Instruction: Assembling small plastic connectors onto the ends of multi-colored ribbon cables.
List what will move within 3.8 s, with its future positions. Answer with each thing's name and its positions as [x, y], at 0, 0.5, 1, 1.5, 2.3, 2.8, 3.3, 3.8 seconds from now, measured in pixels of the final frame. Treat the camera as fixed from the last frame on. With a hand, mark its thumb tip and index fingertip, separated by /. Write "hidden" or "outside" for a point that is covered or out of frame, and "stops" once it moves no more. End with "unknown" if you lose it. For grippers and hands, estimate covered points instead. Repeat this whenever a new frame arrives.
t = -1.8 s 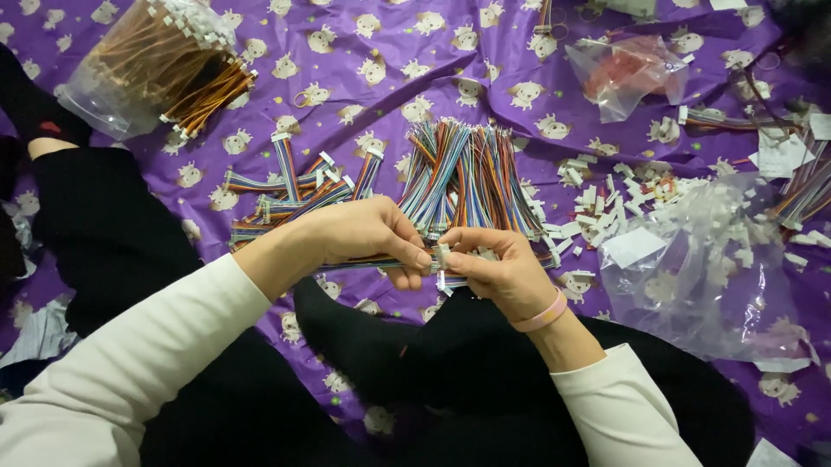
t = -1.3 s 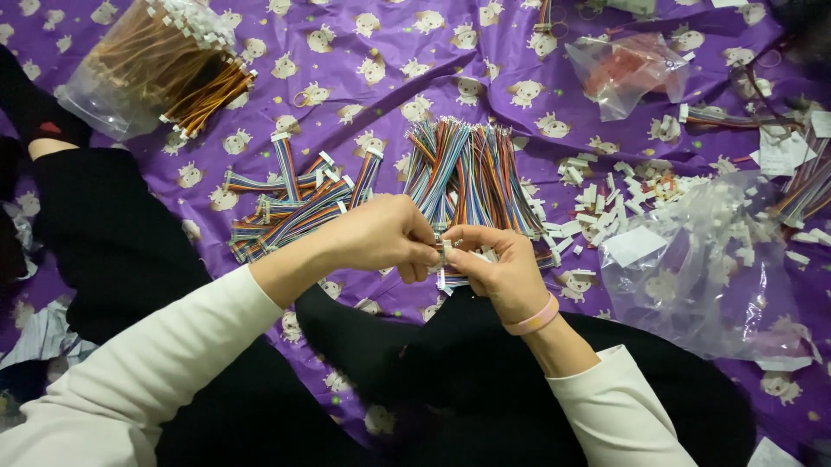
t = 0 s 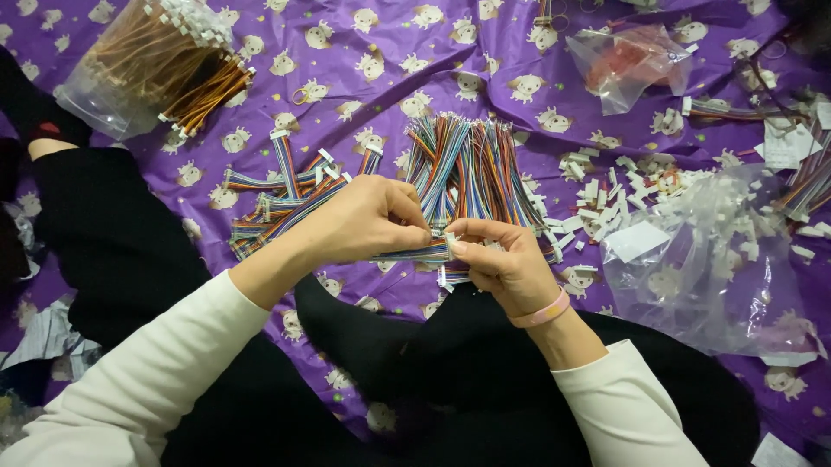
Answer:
rainbow ribbon cable: [387, 254] [389, 260] [388, 263] [386, 260] [386, 265] [387, 261] [371, 253] [366, 248]
left hand: [421, 240]/[428, 246] [431, 247]/[424, 247] [425, 248]/[433, 254] [421, 239]/[428, 247] [416, 251]/[421, 253] [413, 252]/[423, 255] [425, 251]/[430, 268] [429, 251]/[439, 261]

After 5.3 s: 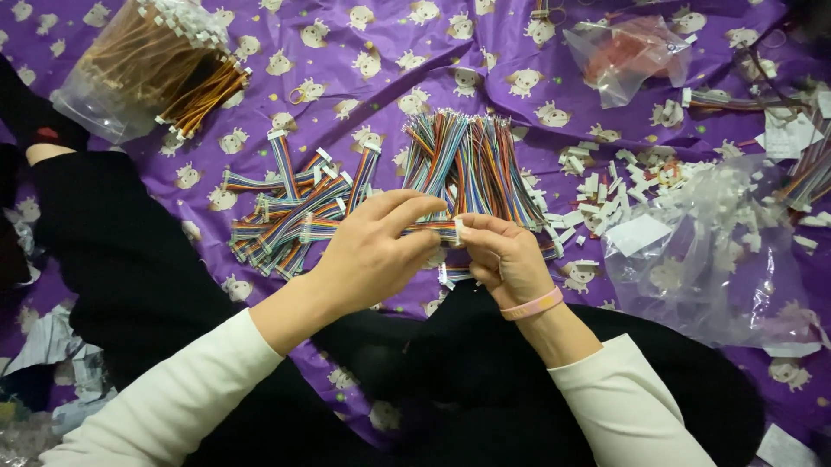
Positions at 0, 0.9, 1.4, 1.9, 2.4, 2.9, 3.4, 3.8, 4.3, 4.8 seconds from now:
rainbow ribbon cable: [382, 230] [380, 221] [378, 221] [378, 225] [379, 225] [382, 218] [286, 206] [253, 213] stops
rainbow ribbon cable: hidden hidden hidden hidden hidden hidden hidden hidden [510, 184] [484, 184]
small white plastic connector: [458, 231] [462, 230] [460, 229] [460, 229] [460, 230] [461, 229] [372, 175] [300, 191] stops
left hand: [438, 238]/[435, 238] [435, 235]/[432, 240] [439, 242]/[432, 243] [441, 242]/[431, 249] [440, 239]/[438, 240] [442, 235]/[440, 239] [354, 183]/[360, 183] [451, 259]/[450, 264] [478, 239]/[475, 230] [466, 212]/[479, 196]
right hand: [464, 232]/[458, 221] [471, 231]/[461, 218] [465, 231]/[459, 218] [466, 231]/[458, 219] [464, 231]/[460, 218] [465, 233]/[462, 219] [507, 190]/[497, 188] [586, 157]/[560, 170] [549, 169]/[529, 191] [499, 218]/[489, 231]

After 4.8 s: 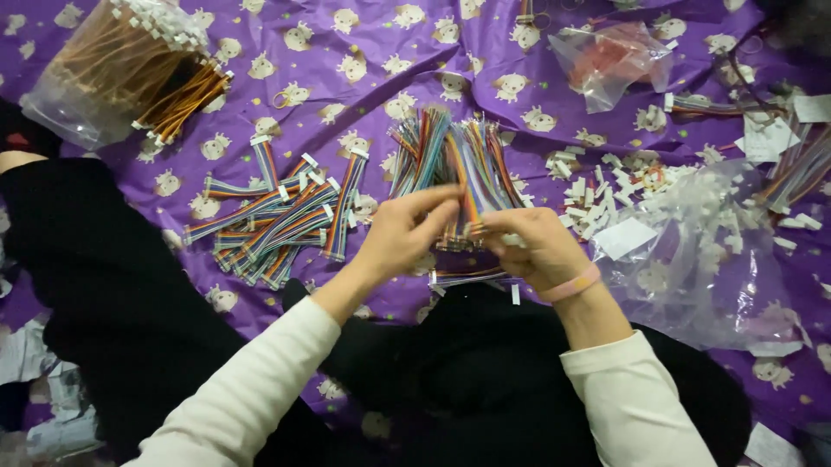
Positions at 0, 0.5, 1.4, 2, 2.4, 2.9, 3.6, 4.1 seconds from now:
rainbow ribbon cable: [467, 182] [483, 186] [462, 150] [414, 227] [428, 283] [425, 291] [401, 292] [397, 285]
left hand: [452, 209]/[463, 193] [474, 210]/[475, 223] [460, 221]/[466, 214] [425, 178]/[438, 186] [460, 246]/[473, 253] [464, 250]/[474, 269] [449, 257]/[458, 280] [447, 253]/[456, 259]
right hand: [483, 214]/[474, 227] [498, 221]/[500, 246] [463, 244]/[463, 259] [425, 303]/[418, 308] [485, 220]/[471, 216] [471, 214]/[455, 222] [470, 220]/[448, 220] [474, 215]/[457, 228]

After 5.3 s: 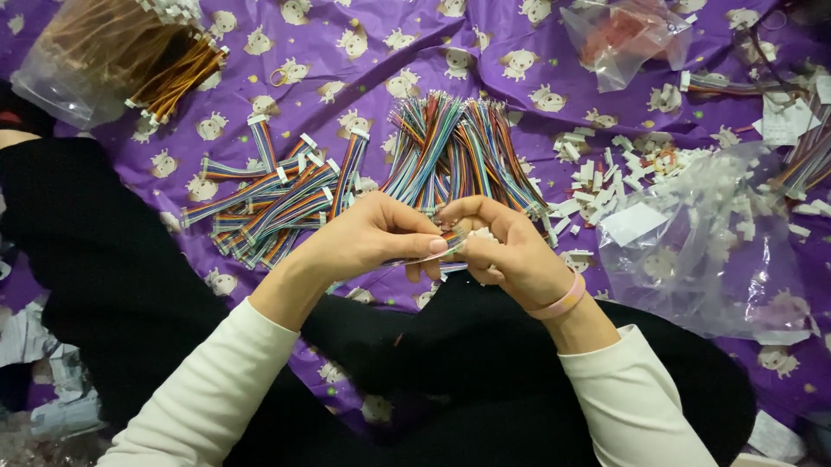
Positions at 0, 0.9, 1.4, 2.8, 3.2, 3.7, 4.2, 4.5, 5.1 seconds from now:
rainbow ribbon cable: [396, 261] [385, 252] [381, 250] [382, 246] [370, 235] [361, 222] [355, 224] [361, 228] [422, 236]
small white plastic connector: [480, 235] [456, 234] [455, 231] [451, 234] [446, 225] [456, 215] [448, 224] [451, 222] [483, 171]
left hand: [439, 248]/[451, 248] [426, 245]/[437, 247] [426, 243]/[433, 247] [421, 241]/[426, 253] [423, 229]/[404, 250] [432, 216]/[419, 228] [427, 219]/[414, 239] [430, 227]/[423, 249] [431, 236]/[450, 229]
right hand: [458, 246]/[441, 208] [464, 231]/[454, 216] [462, 230]/[453, 212] [457, 241]/[451, 216] [450, 234]/[449, 214] [453, 222]/[454, 203] [446, 229]/[447, 211] [452, 228]/[451, 211] [468, 206]/[465, 214]

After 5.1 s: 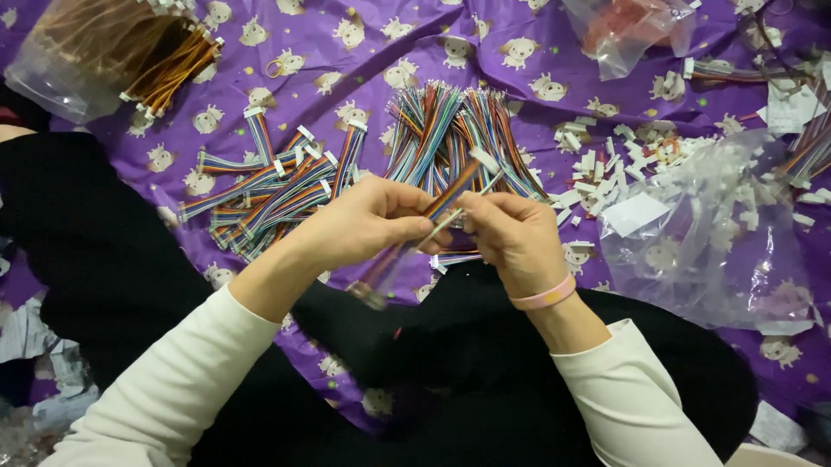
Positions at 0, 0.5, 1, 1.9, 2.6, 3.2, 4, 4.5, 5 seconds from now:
rainbow ribbon cable: [422, 227] [422, 224] [422, 188] [445, 204] [419, 220] [381, 232] [379, 222] [377, 214] [377, 212]
small white plastic connector: [484, 160] [470, 143] [429, 89] [493, 134] [468, 178] [465, 209] [461, 220] stops
left hand: [431, 227]/[450, 219] [431, 221]/[442, 214] [435, 184]/[442, 190] [401, 255]/[408, 251] [454, 217]/[461, 216] [441, 241]/[453, 245] [427, 233]/[430, 241] [429, 230]/[429, 237] [429, 228]/[437, 230]
right hand: [469, 195]/[466, 204] [443, 208]/[439, 205] [424, 258]/[428, 255] [507, 173]/[511, 178] [483, 185]/[473, 197] [469, 213]/[471, 199] [466, 225]/[458, 210] [460, 222]/[460, 208] [455, 219]/[457, 207]

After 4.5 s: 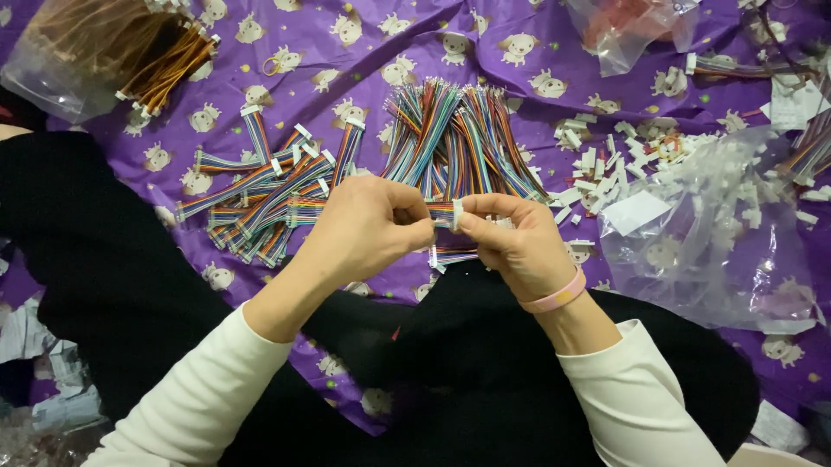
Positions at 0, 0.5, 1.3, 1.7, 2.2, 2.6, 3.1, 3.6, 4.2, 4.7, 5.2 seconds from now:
rainbow ribbon cable: [374, 213] [374, 210] [378, 213] [375, 204] [378, 206] [378, 205] [386, 206] [243, 141] stops
rainbow ribbon cable: hidden hidden hidden hidden hidden hidden hidden [490, 172] [487, 165] [461, 153] [451, 167]
small white plastic connector: [457, 214] [456, 213] [464, 210] [466, 208] [465, 207] [458, 208] [456, 205] [293, 111] stops
left hand: [427, 230]/[427, 237] [427, 228]/[435, 230] [432, 216]/[438, 220] [437, 216]/[441, 214] [434, 221]/[444, 223] [438, 220]/[446, 227] [422, 219]/[428, 165] [397, 210]/[388, 190] [418, 200]/[406, 202] [468, 206]/[472, 202] [429, 182]/[444, 184]
right hand: [459, 222]/[458, 206] [453, 219]/[455, 205] [465, 214]/[459, 200] [465, 211]/[459, 200] [465, 209]/[462, 198] [456, 213]/[458, 198] [455, 208]/[455, 197] [527, 154]/[509, 159] [492, 218]/[517, 224] [479, 225]/[475, 228] [449, 258]/[468, 286]

